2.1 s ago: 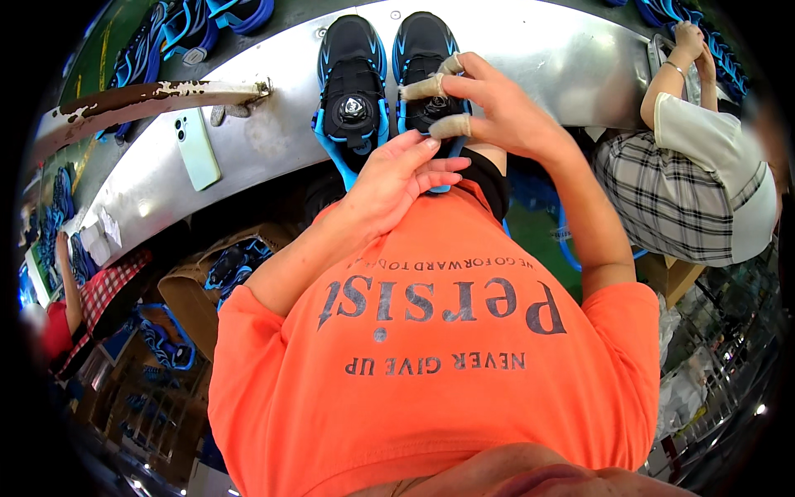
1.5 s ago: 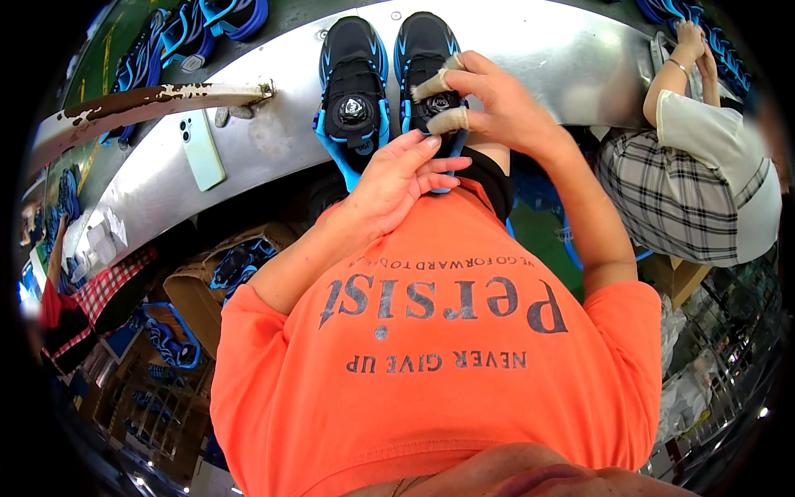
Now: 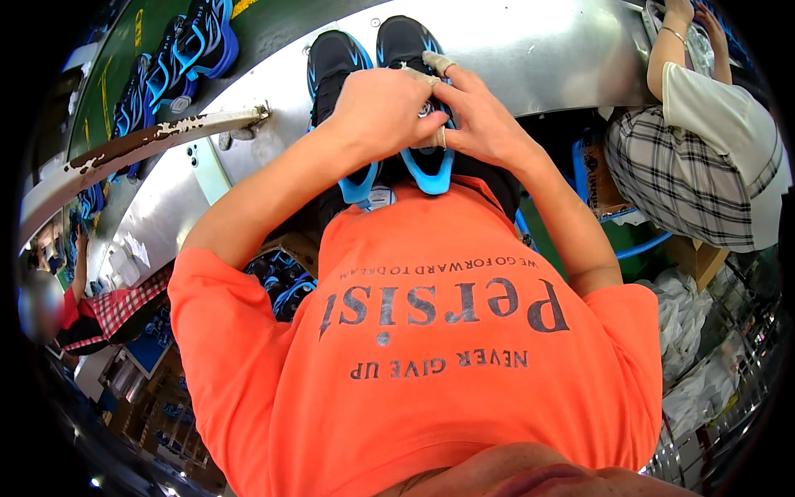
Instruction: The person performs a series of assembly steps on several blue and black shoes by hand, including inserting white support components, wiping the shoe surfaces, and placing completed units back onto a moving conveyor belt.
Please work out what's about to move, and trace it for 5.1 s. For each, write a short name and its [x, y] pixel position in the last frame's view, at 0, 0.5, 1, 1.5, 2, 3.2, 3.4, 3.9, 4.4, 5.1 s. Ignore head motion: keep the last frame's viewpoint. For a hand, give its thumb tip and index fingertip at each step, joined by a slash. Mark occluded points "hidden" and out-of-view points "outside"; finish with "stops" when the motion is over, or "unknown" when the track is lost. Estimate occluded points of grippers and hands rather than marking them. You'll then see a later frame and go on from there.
black and blue sneaker: [338, 93] [338, 93] [338, 93] [335, 115] [332, 119] [324, 115] [321, 118] [317, 126] [249, 33] [167, 67]
black and blue sneaker: [416, 102] [410, 97] [404, 95] [407, 97] [409, 100] [406, 100] [406, 100] [406, 100] [330, 9] [207, 60]
left hand: [437, 118]/[417, 97] [405, 144]/[398, 139] [419, 156]/[429, 141] [357, 128]/[354, 97] [346, 135]/[346, 101] [346, 147]/[363, 142] [348, 150]/[365, 145] [368, 170]/[380, 153] [313, 32]/[318, 23] [360, 87]/[333, 63]
right hand: [424, 135]/[415, 80] [431, 123]/[403, 86] [413, 113]/[403, 93] [404, 64]/[390, 55] [385, 80]/[374, 69] [356, 129]/[339, 108] [347, 137]/[328, 116] [348, 132]/[339, 115] [470, 5]/outside [421, 9]/outside

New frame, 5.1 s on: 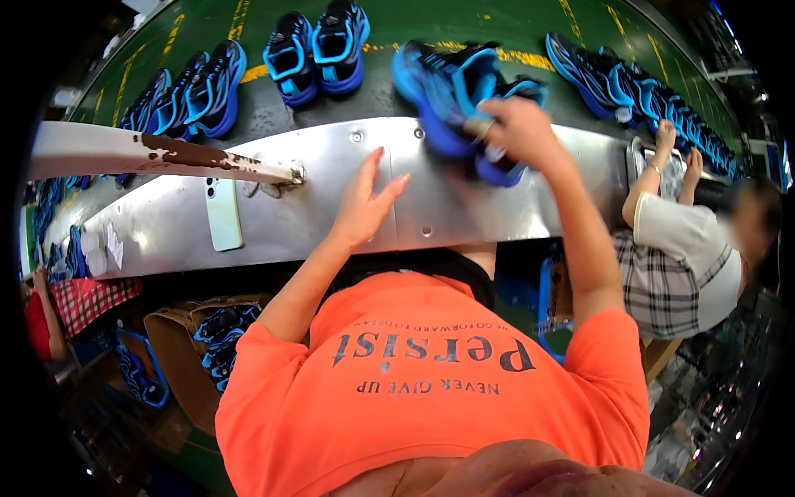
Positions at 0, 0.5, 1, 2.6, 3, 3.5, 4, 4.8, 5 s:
black and blue sneaker: [441, 97] [381, 199] [377, 209] [378, 208] [376, 209] [374, 207] [374, 207] [377, 212] [380, 215]
black and blue sneaker: [509, 130] [438, 211] stops
left hand: [402, 181]/[380, 148] [373, 204]/[377, 157] [365, 234]/[387, 223] [380, 227]/[389, 197] [380, 224]/[384, 194] [434, 269]/[439, 264] [435, 247]/[448, 247] [388, 225]/[389, 210] [389, 227]/[384, 211]
right hand: [472, 129]/[480, 109] [456, 229]/[451, 184] [454, 233]/[431, 219] [445, 234]/[437, 209] [445, 233]/[434, 215] [444, 232]/[441, 210] [443, 238]/[436, 216] [450, 199]/[442, 189] [443, 199]/[437, 189]

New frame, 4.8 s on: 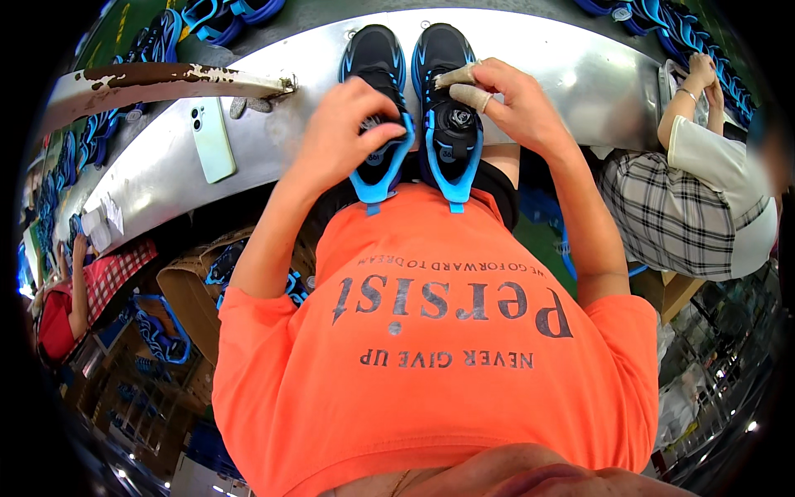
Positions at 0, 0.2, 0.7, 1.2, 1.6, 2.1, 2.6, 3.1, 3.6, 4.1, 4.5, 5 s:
black and blue sneaker: [376, 112] [380, 115] [381, 114] [383, 112] [382, 113] [378, 113] [377, 116] [371, 111] [369, 105] [375, 79] [375, 68] [367, 65]
black and blue sneaker: [448, 109] [449, 112] [450, 110] [452, 107] [452, 107] [452, 107] [452, 107] [452, 107] [452, 107] [440, 94] [437, 87] [430, 74]
left hand: [390, 125]/[391, 108] [393, 127]/[385, 110] [385, 134]/[388, 108] [387, 138]/[397, 126] [383, 133]/[386, 111] [376, 132]/[393, 96] [383, 129]/[391, 96] [338, 149]/[351, 148] [401, 188]/[405, 169] [426, 131]/[414, 129] [416, 121]/[404, 122] [415, 119]/[402, 120]
right hand: [459, 92]/[449, 82] [452, 92]/[443, 83] [454, 84]/[442, 78] [394, 59]/[384, 34] [375, 61]/[363, 37] [373, 59]/[359, 36] [375, 60]/[361, 37] [390, 73]/[374, 59] [419, 50]/[409, 28] [448, 106]/[434, 74] [454, 97]/[443, 59] [428, 89]/[428, 65]

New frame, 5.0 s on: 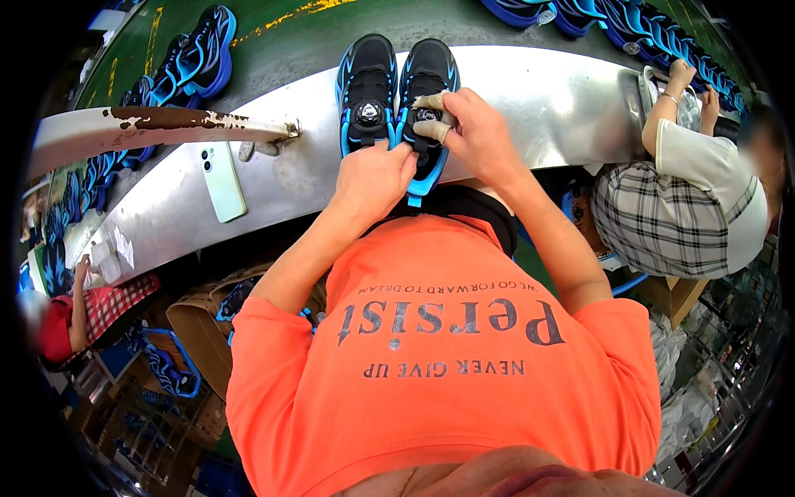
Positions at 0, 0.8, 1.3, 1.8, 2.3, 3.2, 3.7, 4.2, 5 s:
black and blue sneaker: [368, 107] [208, 23] [208, 23] [208, 23] [208, 23] [208, 23] [208, 23] [208, 23] hidden
black and blue sneaker: [426, 114] outside stops
black and blue sneaker: [518, 10] [518, 10] outside [389, 39] [366, 132] [361, 136] [380, 145] [385, 146] [376, 143]
black and blue sneaker: [575, 15] [575, 15] outside [485, 42] [427, 126] [438, 127] [464, 144] [470, 147] [442, 139]
left hand: [414, 157]/[402, 159] [388, 107]/[387, 100] [384, 166]/[388, 161] [404, 118]/[367, 85] [375, 142]/[382, 107] [386, 178]/[399, 141] [386, 158]/[388, 147] [384, 157]/[382, 142] [391, 159]/[392, 136]
right hand: [425, 128]/[423, 104] [526, 17]/outside [556, 14]/[556, 2] [460, 106]/[471, 86] [452, 153]/[430, 106] [440, 171]/[422, 149] [434, 170]/[415, 144] [434, 165]/[433, 149] [448, 167]/[436, 140]

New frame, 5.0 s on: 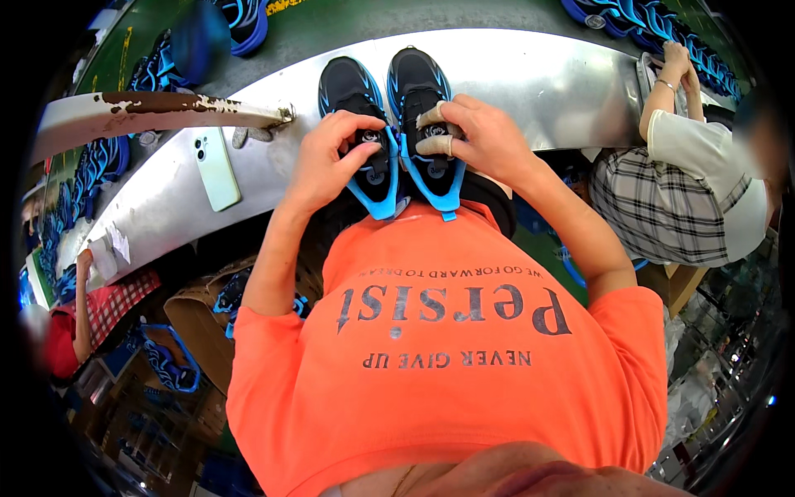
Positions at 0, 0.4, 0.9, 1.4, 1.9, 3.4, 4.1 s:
black and blue sneaker: [360, 134] [363, 133] [363, 129] [363, 133] [362, 136] [350, 147] [254, 14]
black and blue sneaker: [426, 128] [427, 127] [429, 123] [428, 126] [426, 132] [415, 131] [306, 16]
left hand: [378, 149]/[379, 125] [377, 141]/[377, 114] [384, 142]/[376, 114] [379, 144]/[371, 121] [375, 152]/[374, 120] [353, 206]/[359, 195] [277, 5]/outside
right hand: [435, 155]/[423, 128] [438, 151]/[425, 126] [439, 149]/[432, 123] [436, 154]/[426, 125] [437, 156]/[424, 132] [354, 166]/[340, 146] [531, 28]/[534, 6]

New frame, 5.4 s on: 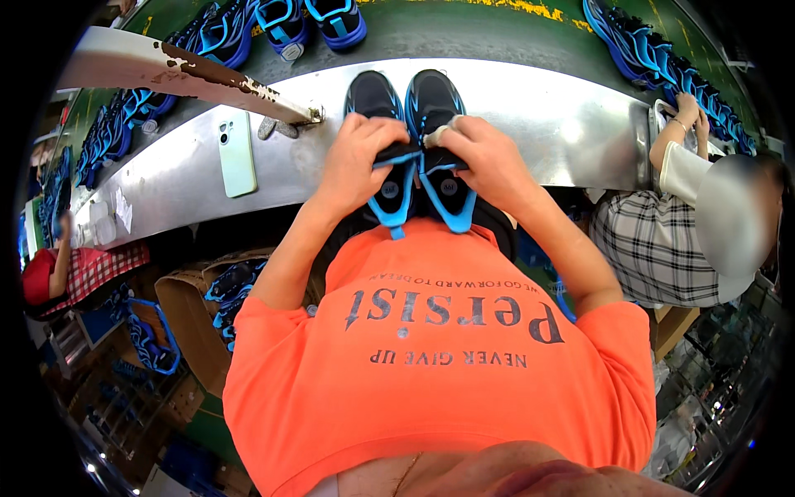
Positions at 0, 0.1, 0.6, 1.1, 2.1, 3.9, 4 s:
black and blue sneaker: [440, 149] [452, 149] [441, 152] [470, 149] [470, 160] [444, 133] [443, 133]
left hand: [381, 163]/[400, 140] [376, 178]/[396, 162] [380, 180]/[403, 154] [382, 176]/[387, 145] [388, 160]/[389, 134] [398, 150]/[396, 124] [398, 149]/[396, 123]
right hand: [455, 167]/[437, 138] [463, 163]/[450, 133] [461, 175]/[444, 163] [446, 196]/[434, 172] [442, 166]/[434, 151] [447, 164]/[444, 137] [448, 164]/[444, 136]

